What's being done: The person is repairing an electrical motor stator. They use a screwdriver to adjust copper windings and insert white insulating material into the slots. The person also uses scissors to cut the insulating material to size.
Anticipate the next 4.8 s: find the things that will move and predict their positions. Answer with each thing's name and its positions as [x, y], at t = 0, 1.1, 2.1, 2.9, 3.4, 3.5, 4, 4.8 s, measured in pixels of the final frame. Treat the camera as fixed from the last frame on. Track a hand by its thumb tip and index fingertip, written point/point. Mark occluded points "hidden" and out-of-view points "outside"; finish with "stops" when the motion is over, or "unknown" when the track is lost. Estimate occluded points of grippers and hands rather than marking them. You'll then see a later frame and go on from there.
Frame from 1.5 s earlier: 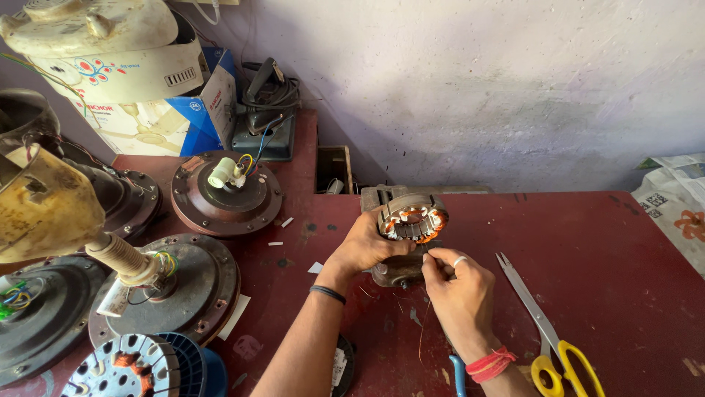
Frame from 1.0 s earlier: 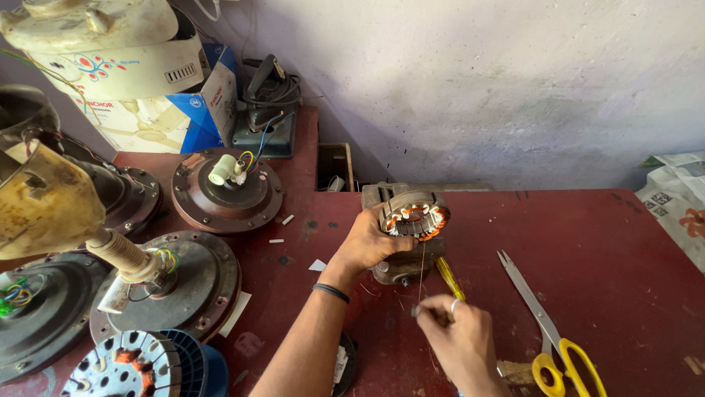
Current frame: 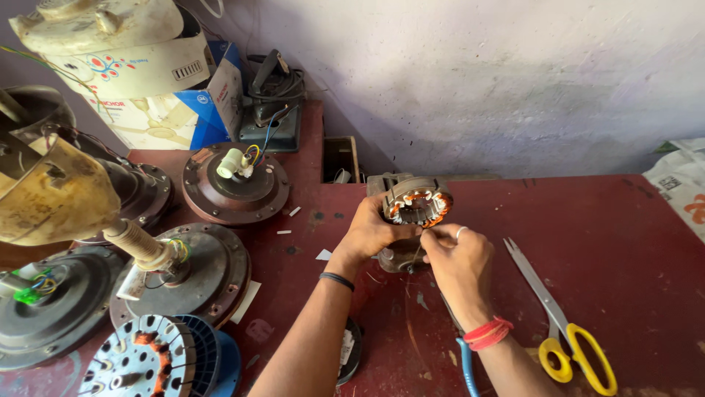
thin copper wire strand: [407, 298] [409, 290] [428, 311] [431, 272] hidden hidden hidden [429, 232]
left hand: [419, 232]/[418, 204] [423, 234]/[421, 200] [423, 237]/[421, 193] [401, 223]/[394, 190] [406, 225]/[415, 204] [406, 225]/[414, 207] [401, 224]/[414, 208] [407, 235]/[413, 209]
right hand: [426, 234]/[429, 233] [421, 262]/[430, 264] [420, 282]/[423, 271] [432, 235]/[416, 228] [425, 238]/[424, 210] [424, 238]/[424, 209] [417, 241]/[430, 217] [429, 236]/[433, 233]

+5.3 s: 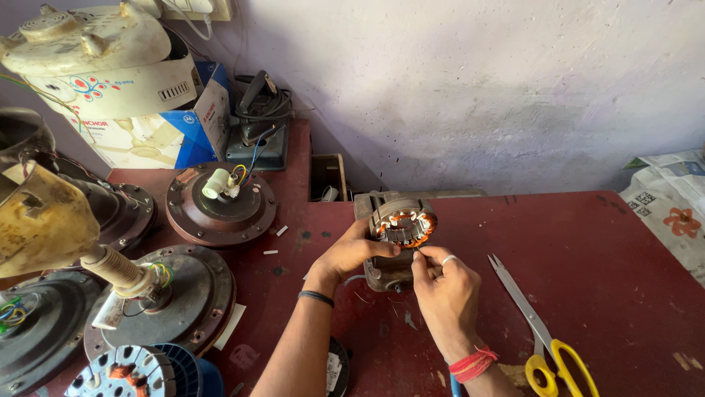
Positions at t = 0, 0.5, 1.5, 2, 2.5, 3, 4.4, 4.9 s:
thin copper wire strand: [418, 250] [416, 249] [418, 258] [413, 256] [418, 260] [420, 273] hidden [419, 271]
left hand: [397, 252]/[400, 220] [404, 254]/[405, 223] [405, 258]/[400, 217] [406, 255]/[400, 220] [411, 254]/[402, 220] [407, 256]/[405, 218] stops
right hand: [417, 255]/[421, 251] [417, 254]/[421, 249] [417, 268]/[421, 259] [414, 266]/[418, 257] [422, 270]/[423, 260] [420, 301]/[423, 289] [401, 260]/[398, 225] [467, 291]/[469, 275]

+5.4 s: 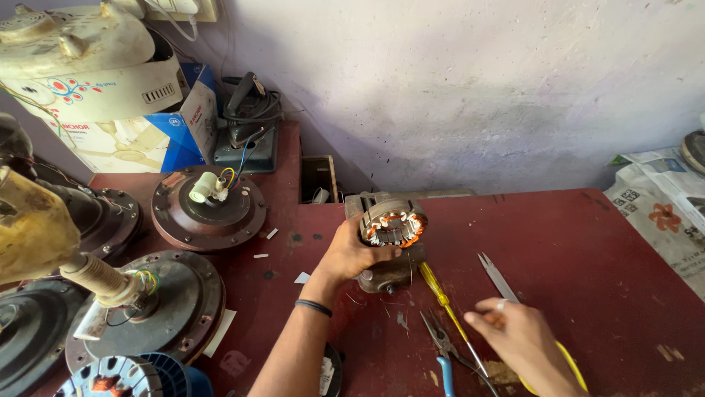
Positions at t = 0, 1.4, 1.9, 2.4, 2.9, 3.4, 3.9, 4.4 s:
yellow-handled screwdriver: [447, 305] [434, 303] [422, 303] [413, 288] [411, 284] [428, 298] [425, 313] [426, 303]
right hand: [471, 318]/[482, 311] [422, 280]/[424, 275] [414, 279]/[417, 278] [412, 271]/[415, 273] [412, 266]/[415, 271] [423, 279]/[427, 283] [420, 288]/[424, 288] [407, 279]/[413, 276]

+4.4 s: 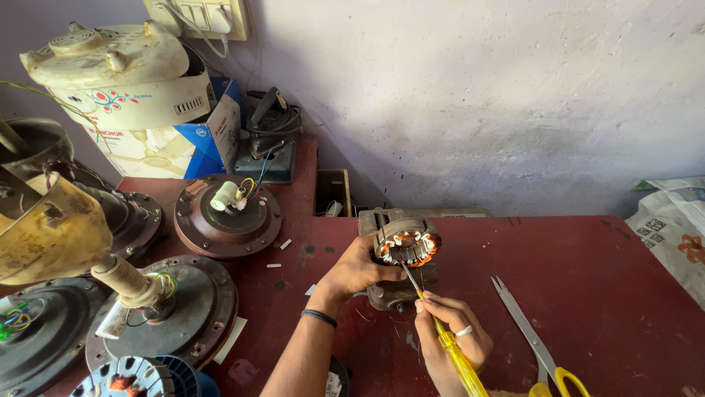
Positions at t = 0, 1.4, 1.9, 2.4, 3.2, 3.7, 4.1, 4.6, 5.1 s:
yellow-handled screwdriver: [445, 336] [445, 333] [448, 331] [457, 336] [478, 318] [485, 333] [492, 351] stops
thin copper wire strand: hidden hidden hidden hidden [423, 288] [423, 288] [412, 285] [405, 294] [399, 301]
left hand: [405, 278]/[407, 243] [405, 275]/[405, 250] [411, 274]/[404, 246] [410, 272]/[406, 246] [413, 277]/[409, 238] [411, 271]/[409, 241] [416, 276]/[410, 243] stops
right hand: [420, 303]/[426, 300] [423, 302]/[429, 303] [433, 303]/[439, 308] [436, 305]/[443, 311] [464, 321]/[477, 318] [441, 290]/[446, 292] [413, 292]/[414, 294] [394, 323]/[404, 320] [400, 298]/[401, 295]

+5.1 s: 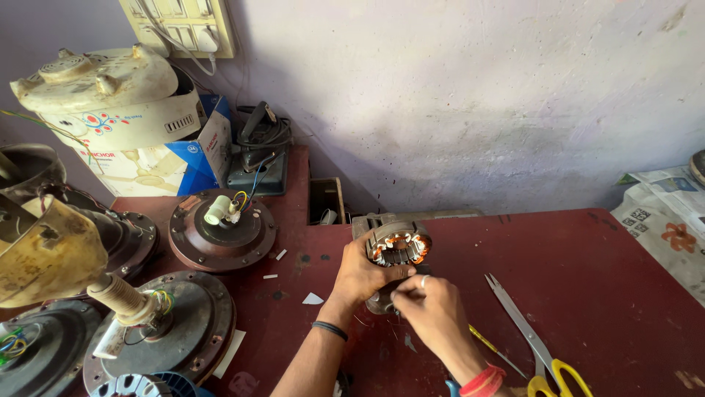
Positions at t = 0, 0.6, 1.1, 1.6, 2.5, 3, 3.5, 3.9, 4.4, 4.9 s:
yellow-handled screwdriver: [475, 332] [475, 332] [475, 332] [475, 332] [475, 332] [475, 332] [475, 332] [475, 332] [475, 332] [489, 179]
thin copper wire strand: [394, 300] [407, 269] [408, 273] [404, 276] [426, 272] stops
left hand: [414, 273]/[399, 235] [397, 271]/[399, 236] [391, 270]/[395, 243] [360, 246]/[388, 240] [405, 267]/[396, 233] [407, 270]/[392, 226] [408, 269]/[386, 223] [405, 270]/[393, 223] [408, 269]/[400, 234] [405, 269]/[401, 238]
right hand: [396, 296]/[397, 294] [416, 274]/[412, 268] [409, 279]/[413, 277] [405, 280]/[416, 276] [422, 225]/[414, 227] [403, 243]/[408, 246] [394, 243]/[400, 248] [404, 244]/[403, 248] [470, 318]/[474, 309] [487, 235]/[487, 236]

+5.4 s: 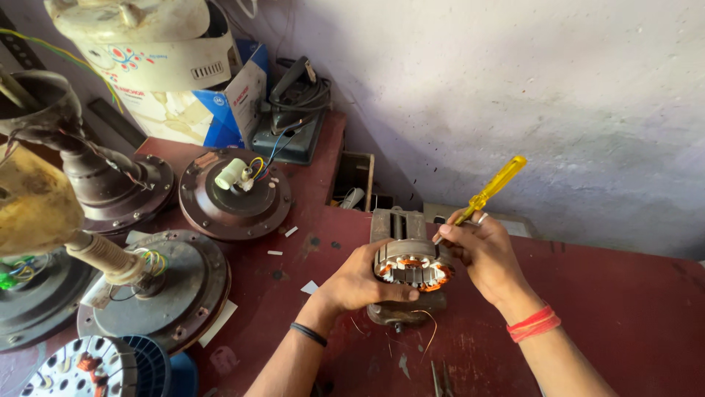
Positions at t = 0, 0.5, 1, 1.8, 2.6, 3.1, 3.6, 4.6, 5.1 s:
yellow-handled screwdriver: [477, 203] [474, 210] [475, 210] [476, 217] [485, 217] [510, 230] [481, 348] [476, 365] hidden
thin copper wire strand: [434, 321] [434, 321] [434, 321] [434, 321] [434, 321] [434, 321] [434, 321] [406, 365] [431, 322]
left hand: [414, 300]/[412, 256] [417, 299]/[419, 259] [417, 300]/[419, 260] [419, 300]/[416, 259] [418, 305]/[417, 267] [417, 309]/[419, 262] [411, 306]/[423, 262] [412, 310]/[424, 265] [407, 301]/[415, 262]
right hand: [448, 230]/[450, 224] [442, 233]/[444, 227] [445, 235]/[445, 230] [445, 237]/[450, 232] [454, 236]/[459, 233] [476, 243]/[479, 243] [470, 376]/[481, 384] outside/[397, 389] [436, 324]/[440, 317]

